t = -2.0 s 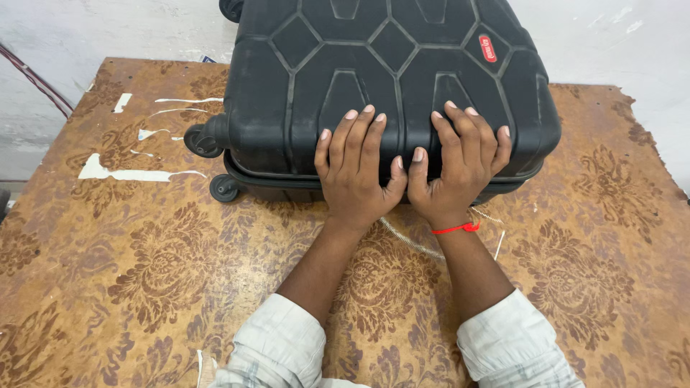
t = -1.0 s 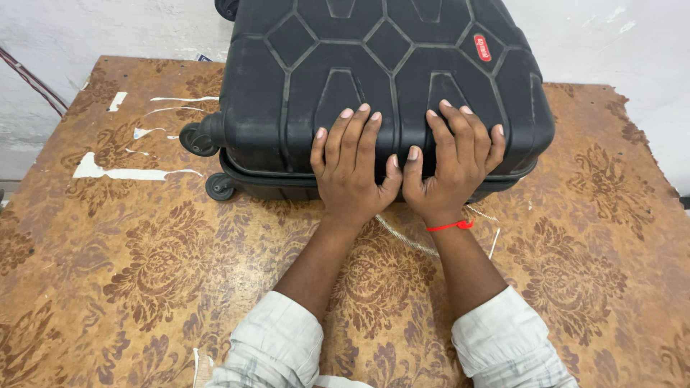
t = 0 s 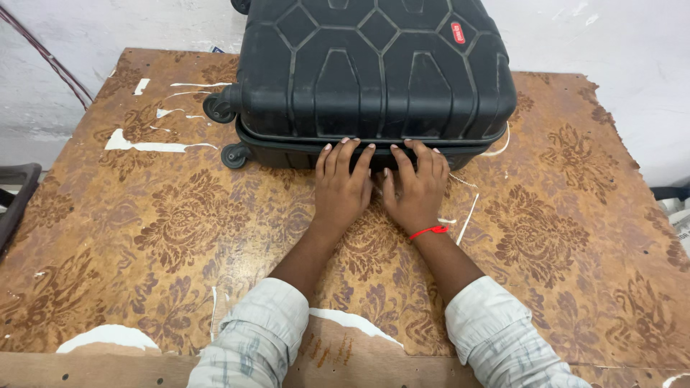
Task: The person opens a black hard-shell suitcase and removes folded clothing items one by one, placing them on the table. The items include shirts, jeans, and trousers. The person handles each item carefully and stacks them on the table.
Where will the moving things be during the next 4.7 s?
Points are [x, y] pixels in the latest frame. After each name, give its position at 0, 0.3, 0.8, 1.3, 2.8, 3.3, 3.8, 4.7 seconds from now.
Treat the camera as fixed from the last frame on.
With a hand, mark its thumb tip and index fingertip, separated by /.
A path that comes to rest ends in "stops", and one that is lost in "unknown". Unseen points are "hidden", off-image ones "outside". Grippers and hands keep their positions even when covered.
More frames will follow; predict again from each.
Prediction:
black hard-shell suitcase: [372, 67] [372, 67] [368, 59] [375, 84] [367, 84] [377, 96] [379, 98] [374, 113]
left hand: [367, 171]/[370, 146] [335, 157]/[312, 134] [227, 103]/[244, 96] [223, 131]/[236, 126] [217, 145]/[218, 140] [236, 29]/[240, 27] [256, 14]/[255, 17] [277, 9]/[282, 2]
right hand: [388, 169]/[394, 146] [442, 154]/[464, 139] [515, 109]/[492, 93] [517, 143]/[503, 125] [508, 128]/[505, 115] [486, 20]/[478, 21] [469, 25]/[463, 29] [411, 1]/[410, 18]

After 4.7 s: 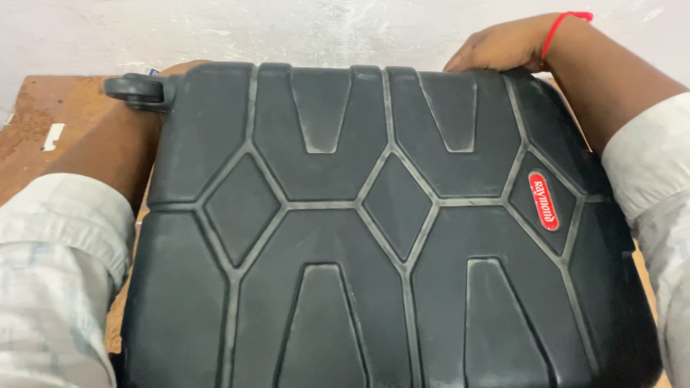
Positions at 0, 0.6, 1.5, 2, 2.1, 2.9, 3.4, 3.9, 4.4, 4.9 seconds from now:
black hard-shell suitcase: [388, 221] [390, 223] [389, 277] [385, 288] [384, 283] [375, 272] [390, 362] [340, 349] [295, 281] [304, 163]
left hand: [236, 76]/[245, 62] [241, 94]/[249, 78] [141, 310]/[147, 269] [135, 340]/[146, 312] [131, 334]/[144, 308] outside/[138, 355] outside/[63, 385] outside outside outside
right hand: [453, 76]/[448, 95] [438, 78]/[431, 96] [601, 292]/[556, 268] [613, 351]/[565, 315] [614, 347]/[567, 310] [581, 313]/[558, 297] outside/[642, 336] outside outside outside

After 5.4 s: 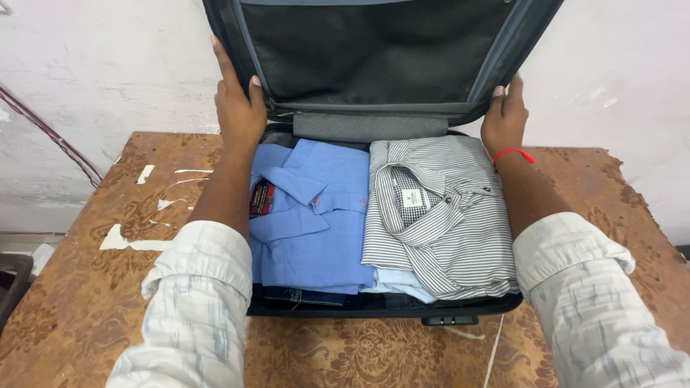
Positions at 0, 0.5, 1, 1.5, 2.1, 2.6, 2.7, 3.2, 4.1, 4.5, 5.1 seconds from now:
black hard-shell suitcase: [377, 151] [373, 156] [366, 153] [358, 156] [364, 168] [326, 158] [314, 157] [283, 153] [279, 161] stops
grey and white striped shirt: [440, 213] [440, 213] [440, 213] [440, 213] [440, 213] [440, 213] [440, 213] [440, 213] [361, 206] [353, 204] [458, 207]
left hand: [253, 82]/[210, 44] [235, 92]/[250, 101] [237, 100]/[248, 112] [217, 163]/[211, 153] [230, 265]/[239, 231] [202, 246]/[212, 229] [185, 239]/[192, 225] [134, 222]/[136, 205] [459, 292]/[431, 243] [438, 264]/[424, 223] [545, 306]/[586, 275]
right hand: [501, 89]/[506, 79] [491, 94]/[472, 115] [480, 97]/[467, 112] [507, 168]/[479, 168] [518, 239]/[490, 217] [483, 231]/[468, 207] [471, 227]/[456, 205] [429, 229]/[422, 205] [434, 226]/[433, 235] [451, 206]/[430, 215] [508, 194]/[474, 182]

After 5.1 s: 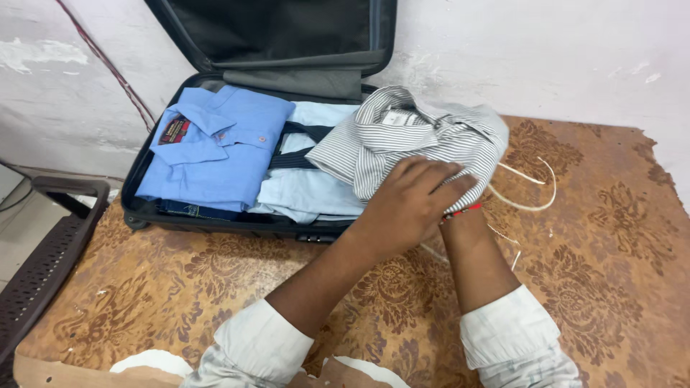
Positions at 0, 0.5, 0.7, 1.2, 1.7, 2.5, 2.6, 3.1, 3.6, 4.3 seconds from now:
grey and white striped shirt: [420, 145] [594, 181] [633, 170] [609, 140] [604, 140] [611, 141] [611, 141] [586, 152] stops
left hand: [444, 212]/[474, 179] [521, 241]/[556, 213] [526, 256]/[531, 213] [521, 256]/[515, 219] [524, 253]/[516, 219] [519, 253]/[514, 219] [519, 252]/[513, 219] [517, 243]/[510, 214] [469, 226]/[466, 203] [268, 148]/[258, 130]
right hand: [468, 132]/[439, 122] [603, 177]/[567, 158] [646, 156]/[608, 138] [645, 174]/[616, 150] [621, 159]/[599, 152] [613, 181]/[593, 180] [609, 182]/[589, 181] [544, 184]/[519, 181] [434, 181]/[414, 178] [432, 178]/[408, 180]

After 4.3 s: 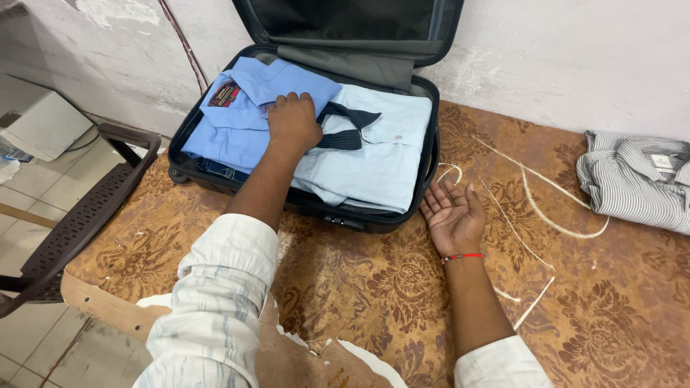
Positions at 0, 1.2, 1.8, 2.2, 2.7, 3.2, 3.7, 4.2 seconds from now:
medium blue shirt: [253, 114] [270, 114] [359, 120] [417, 125] [432, 122] [492, 161] [550, 218] [587, 244]
left hand: [310, 126]/[303, 107] [311, 115]/[304, 105] [398, 139]/[400, 104] [366, 107]/[344, 75] [342, 125]/[369, 109] [398, 134]/[441, 118] [441, 160]/[491, 154] [503, 172]/[546, 182]
right hand: [473, 183]/[447, 181] [338, 116]/[295, 113] [415, 108]/[379, 94] [465, 91]/[422, 72] [491, 94]/[442, 71] [595, 140]/[538, 108] [684, 196]/[614, 158] outside/[648, 189]

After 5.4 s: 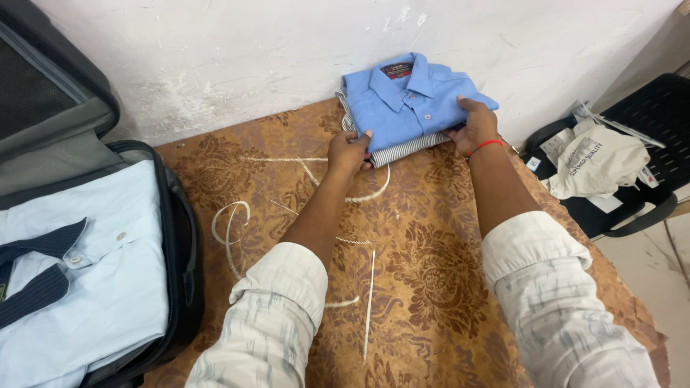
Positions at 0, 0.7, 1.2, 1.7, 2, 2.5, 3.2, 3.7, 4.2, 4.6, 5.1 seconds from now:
medium blue shirt: [415, 102] [408, 108] [406, 110] stops
pale blue shirt with dark collar: [78, 275] [78, 275] [78, 275] [78, 275] [78, 275] [78, 275] [78, 275] [81, 272] [65, 279] [65, 277] [21, 283]
left hand: [370, 133]/[359, 135] [366, 141]/[360, 142] [376, 146]/[369, 148] [372, 170]/[356, 161] [360, 192]/[343, 177] [230, 239]/[229, 220] [67, 305]/[29, 279] [84, 305]/[52, 278] [53, 300]/[33, 287] [57, 314]/[25, 293] [52, 308]/[2, 266]
right hand: [466, 96]/[462, 94] [452, 111]/[480, 106] [454, 117]/[494, 114] [400, 141]/[447, 125] [380, 161]/[423, 152] [235, 218]/[225, 207] [49, 263]/[89, 223] [74, 241]/[134, 209] [74, 248]/[119, 236] [87, 242]/[115, 218] [49, 216]/[83, 219]

